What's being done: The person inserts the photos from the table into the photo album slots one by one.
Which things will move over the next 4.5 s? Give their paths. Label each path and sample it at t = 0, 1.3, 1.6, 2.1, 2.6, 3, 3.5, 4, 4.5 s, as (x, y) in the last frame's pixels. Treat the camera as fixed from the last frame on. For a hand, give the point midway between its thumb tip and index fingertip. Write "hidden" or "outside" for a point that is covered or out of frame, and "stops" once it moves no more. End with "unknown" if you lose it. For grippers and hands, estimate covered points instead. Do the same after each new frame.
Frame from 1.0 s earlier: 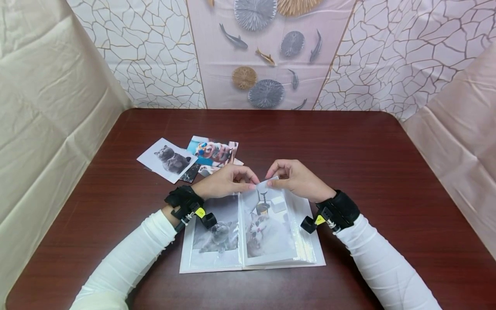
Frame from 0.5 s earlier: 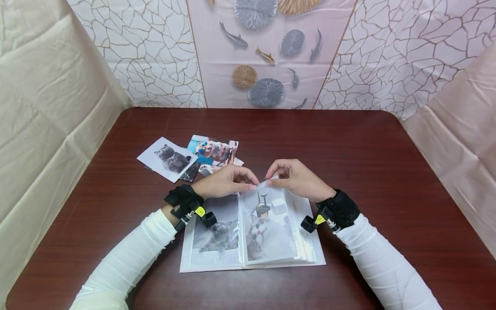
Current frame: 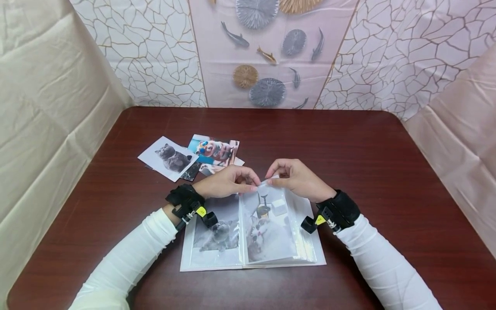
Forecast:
left hand: (262, 186) (235, 176) (224, 179) (219, 192) (213, 191) stops
right hand: (272, 180) (266, 181) (264, 183) (262, 183) (244, 165) (234, 154) (223, 147) (227, 146) (239, 139)

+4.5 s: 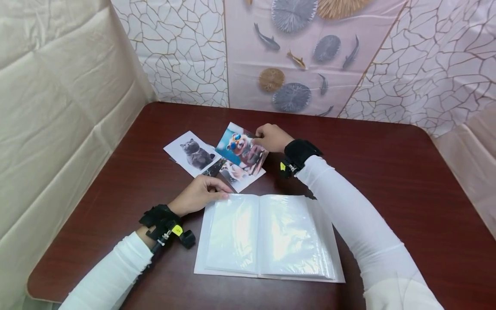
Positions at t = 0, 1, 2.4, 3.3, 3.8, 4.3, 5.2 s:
photo of hamster in sunglasses: (243, 149) (259, 151) (261, 155) (254, 148) (251, 149) (245, 155) (238, 163)
right hand: (262, 143) (282, 149) (283, 156) (275, 162) (274, 167) (269, 170) (263, 177)

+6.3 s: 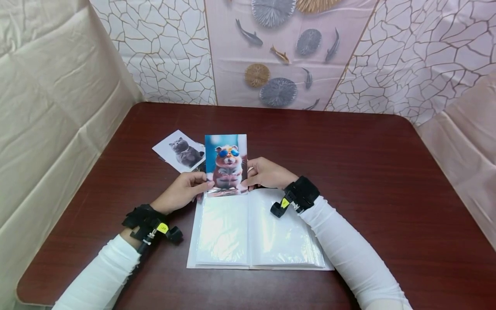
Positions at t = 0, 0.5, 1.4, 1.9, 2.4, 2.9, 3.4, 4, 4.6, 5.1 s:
photo of hamster in sunglasses: (227, 165) (227, 166) (228, 168) (228, 172) (229, 173) (229, 177) (227, 183) (227, 186) (227, 190) (227, 193)
left hand: (218, 186) (218, 187) (220, 185) (219, 185) (220, 185) (220, 185) (220, 185) (220, 182) (217, 171) (218, 172)
right hand: (246, 176) (249, 144) (245, 148) (244, 152) (245, 154) (245, 157) (245, 161) (245, 162) (244, 166) (245, 167)

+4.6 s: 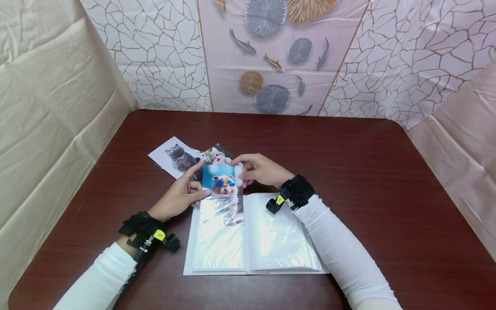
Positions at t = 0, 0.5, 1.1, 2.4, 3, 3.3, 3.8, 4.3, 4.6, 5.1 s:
photo of hamster in sunglasses: (222, 195) (223, 197) (223, 200) (222, 210) (222, 213) (222, 216) (221, 219) (221, 224) (221, 227) (220, 229)
left hand: (212, 176) (213, 176) (214, 178) (216, 184) (217, 185) (217, 186) (217, 188) stops
right hand: (239, 170) (240, 171) (240, 173) (240, 181) (239, 182) (239, 184) (239, 185) (240, 187) stops

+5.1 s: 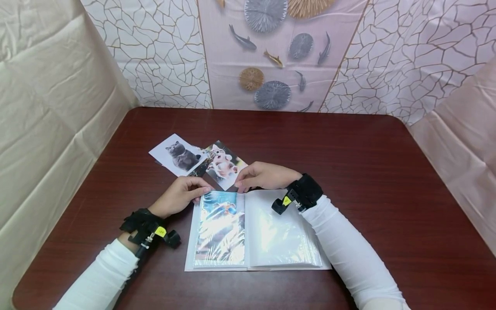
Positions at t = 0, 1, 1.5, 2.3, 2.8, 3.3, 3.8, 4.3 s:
photo of gray cat on white background: (178, 155) (183, 157) (179, 156) (182, 156) (179, 142) (202, 145) (224, 153) (235, 158)
left hand: (216, 189) (184, 155) (165, 149) (166, 151) (161, 141) (184, 137) (207, 142) (219, 144)
right hand: (243, 186) (271, 194) (276, 195) (279, 194) (282, 191) (280, 190) (281, 188) (281, 186)

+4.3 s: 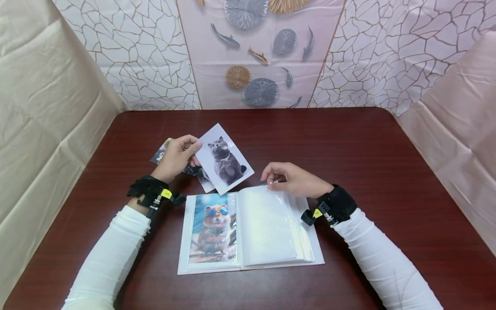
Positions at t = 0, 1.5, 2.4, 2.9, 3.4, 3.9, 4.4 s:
photo of gray cat on white background: (222, 158) (238, 157) (245, 157) (250, 157) (254, 158) stops
left hand: (207, 145) (226, 140) (236, 146) (240, 150) (244, 150) (244, 148) (244, 143)
right hand: (270, 184) (272, 181) (274, 179) (276, 176) (269, 174) stops

